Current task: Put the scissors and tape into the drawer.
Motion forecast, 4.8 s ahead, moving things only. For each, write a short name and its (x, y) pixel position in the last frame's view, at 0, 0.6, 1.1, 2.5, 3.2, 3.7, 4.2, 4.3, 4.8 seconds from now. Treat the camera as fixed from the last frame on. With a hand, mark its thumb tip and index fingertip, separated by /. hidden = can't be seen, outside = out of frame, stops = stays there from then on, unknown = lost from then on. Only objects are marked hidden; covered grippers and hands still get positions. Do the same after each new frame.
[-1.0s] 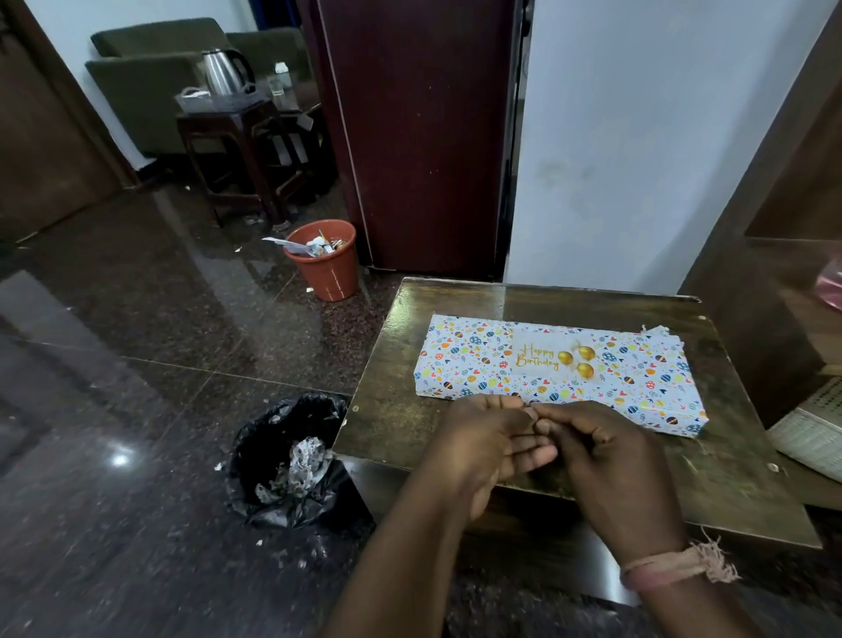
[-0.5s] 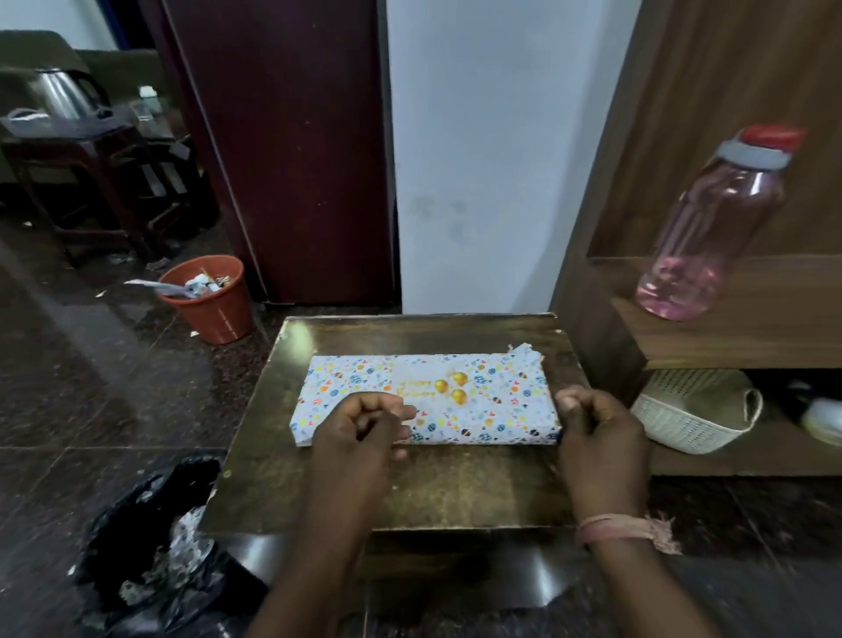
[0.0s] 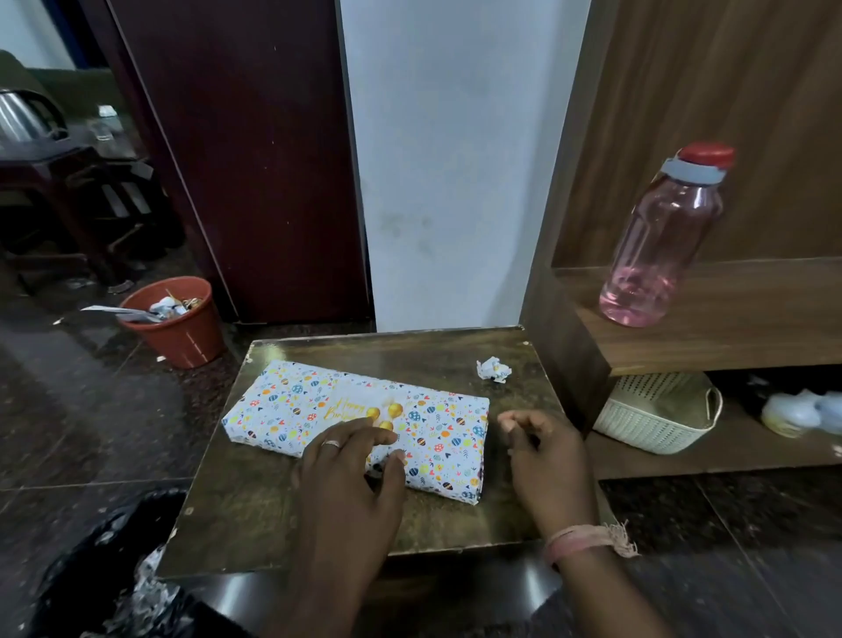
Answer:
gift box wrapped in birthday paper: (358, 428) (359, 428) (362, 427) (419, 443) (410, 428) (425, 416) stops
crumpled wrapping paper scrap: (493, 370) (512, 385) (504, 479) (569, 439) (555, 416) (458, 424) (412, 430) (394, 430) (94, 518)
left hand: (397, 453)/(397, 441) (373, 441)/(377, 436) (293, 412)/(255, 388) (290, 499)/(312, 431) (302, 440)/(287, 388) (323, 422)/(327, 383) (410, 444)/(410, 417) (389, 435)/(388, 420) (77, 516)/(91, 507)
right hand: (509, 427)/(498, 423) (513, 378)/(500, 369) (503, 480)/(484, 443) (567, 455)/(549, 444) (536, 413)/(523, 405) (455, 433)/(452, 418) (416, 439)/(411, 426) (393, 436)/(384, 419) (81, 509)/(78, 506)

